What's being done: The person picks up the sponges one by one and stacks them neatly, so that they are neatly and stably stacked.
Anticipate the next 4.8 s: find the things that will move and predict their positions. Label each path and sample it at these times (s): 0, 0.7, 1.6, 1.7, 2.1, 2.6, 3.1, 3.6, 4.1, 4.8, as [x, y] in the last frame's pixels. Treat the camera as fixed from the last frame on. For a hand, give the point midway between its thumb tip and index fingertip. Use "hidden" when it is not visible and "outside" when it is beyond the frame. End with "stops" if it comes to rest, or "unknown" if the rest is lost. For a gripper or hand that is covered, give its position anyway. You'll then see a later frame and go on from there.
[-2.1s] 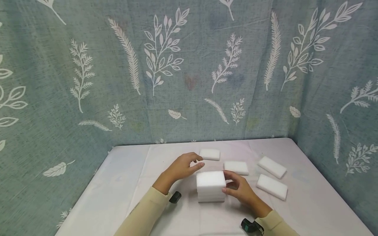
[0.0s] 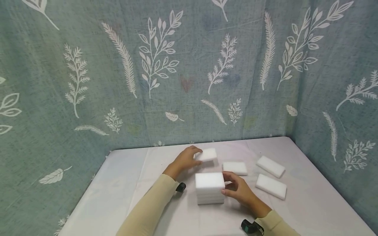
white rectangular sponge: [206, 155] [205, 157] [208, 173] [208, 174] [209, 176] [210, 178] stops
left hand: [196, 157] [193, 160] [195, 175] [195, 177] [197, 179] [197, 181] [197, 181] [197, 181] [197, 180] [193, 178]

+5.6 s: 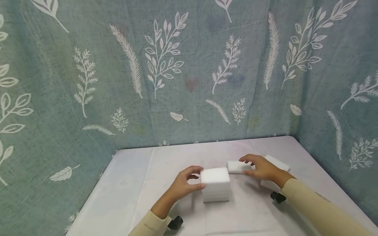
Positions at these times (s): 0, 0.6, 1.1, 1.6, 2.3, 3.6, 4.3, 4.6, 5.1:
white rectangular sponge: [239, 167] [239, 167] [239, 166] [239, 157] [233, 158] [217, 172] [215, 173] stops
right hand: [233, 165] [233, 169] [233, 166] [232, 159] [228, 161] [213, 174] stops

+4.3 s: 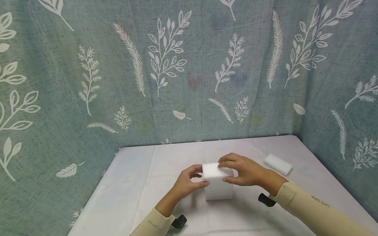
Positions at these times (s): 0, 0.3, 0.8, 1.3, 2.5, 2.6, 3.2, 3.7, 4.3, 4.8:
white rectangular sponge: [272, 183] [272, 183] [272, 183] [272, 183] [272, 183] [272, 183] [272, 183] [276, 184] [276, 184] [268, 175]
right hand: [214, 174] [214, 174] [215, 174] [214, 174] [241, 179] [244, 180] [259, 183] [269, 186] [271, 188] [263, 178]

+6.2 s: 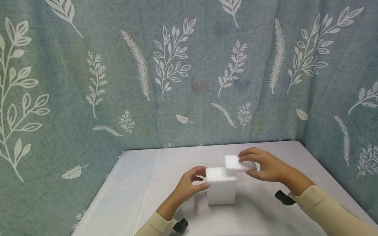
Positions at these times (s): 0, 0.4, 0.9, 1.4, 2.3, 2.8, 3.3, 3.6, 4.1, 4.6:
white rectangular sponge: [240, 164] [233, 165] [227, 168] [222, 169] stops
right hand: [236, 166] [228, 165] [222, 169] [218, 172] [216, 173] [217, 174] [217, 174] [222, 171] [234, 167] [247, 168]

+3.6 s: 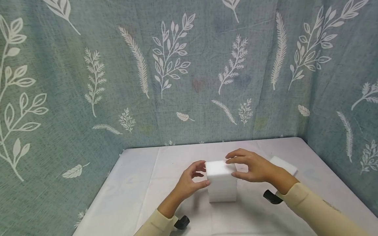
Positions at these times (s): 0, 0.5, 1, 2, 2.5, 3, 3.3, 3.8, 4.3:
right hand: [222, 169] [235, 165] [248, 165] [268, 163] [272, 165] [272, 165] [273, 166] [274, 168] [270, 161]

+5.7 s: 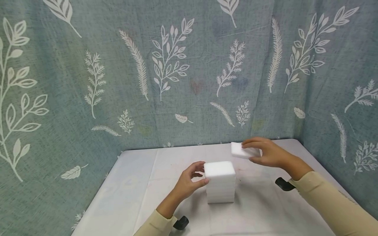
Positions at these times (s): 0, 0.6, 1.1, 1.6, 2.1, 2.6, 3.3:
white rectangular sponge: [245, 151] [236, 155] [227, 162] [222, 165] [219, 166] stops
right hand: [238, 152] [229, 157] [222, 164] [217, 166] [214, 167] stops

